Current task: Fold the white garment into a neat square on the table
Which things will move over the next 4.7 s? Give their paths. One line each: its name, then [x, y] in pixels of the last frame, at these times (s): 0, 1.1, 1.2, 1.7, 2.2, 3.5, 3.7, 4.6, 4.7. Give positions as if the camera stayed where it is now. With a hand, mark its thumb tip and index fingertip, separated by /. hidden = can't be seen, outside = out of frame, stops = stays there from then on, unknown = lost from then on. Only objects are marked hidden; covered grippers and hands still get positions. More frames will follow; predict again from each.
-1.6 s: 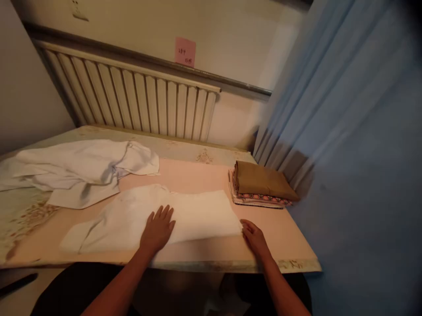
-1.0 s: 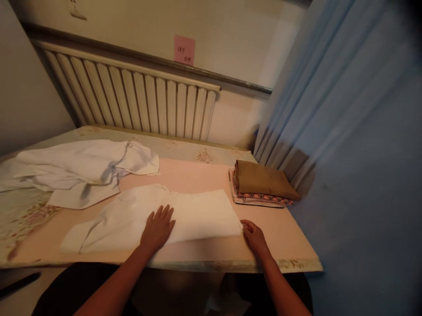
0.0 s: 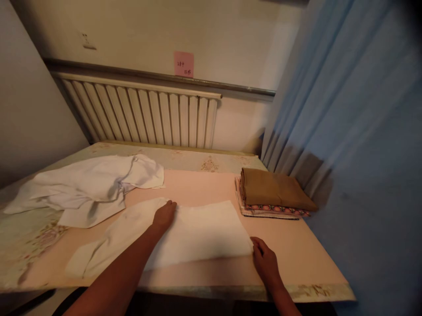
white shirt: [168, 237] [167, 234] [169, 232] [170, 228] [170, 231] [172, 233] stops
left hand: [173, 208]/[175, 209] [211, 209]/[211, 209] [214, 209]/[213, 209] [215, 203]/[215, 204] [212, 215]/[214, 210] unknown

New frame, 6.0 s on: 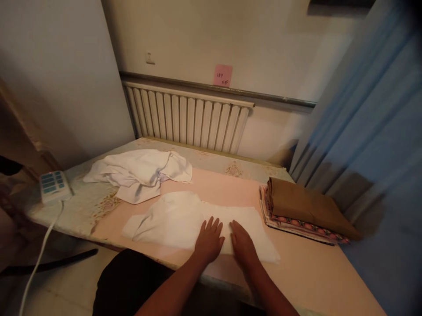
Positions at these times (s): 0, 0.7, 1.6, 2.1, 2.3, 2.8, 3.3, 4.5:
left hand: [224, 237]/[223, 224] [195, 225]/[196, 213] [158, 203]/[155, 207] [157, 204]/[154, 207] [158, 205]/[155, 207] [160, 206]/[156, 206] [158, 203]/[155, 204] [197, 221]/[197, 209]

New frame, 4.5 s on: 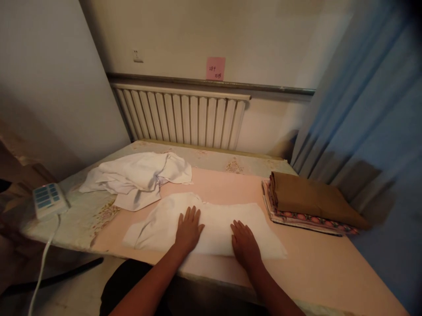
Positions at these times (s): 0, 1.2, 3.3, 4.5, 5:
white shirt: [206, 226] [206, 227] [212, 228] [224, 225] [225, 226]
right hand: [236, 236]/[230, 226] [237, 231]/[236, 220] [246, 231]/[244, 221] [240, 236]/[235, 224] [239, 244]/[231, 236]

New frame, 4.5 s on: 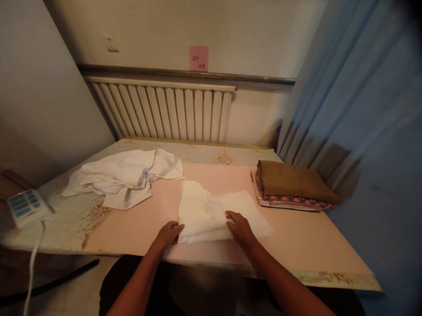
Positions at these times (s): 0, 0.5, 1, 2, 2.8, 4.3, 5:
white shirt: [216, 214] [216, 215] [216, 215] [220, 215] [220, 214] [224, 212] [228, 215]
left hand: [185, 224]/[181, 228] [181, 232]/[181, 226] [181, 232]/[181, 226] [207, 208]/[208, 199] [201, 218]/[201, 209] [193, 235]/[198, 220] [196, 237]/[202, 221]
right hand: [231, 222]/[227, 212] [231, 229]/[223, 223] [223, 227]/[218, 217] [212, 244]/[207, 227] [219, 240]/[212, 227] [262, 228]/[252, 221] [277, 249]/[259, 234]

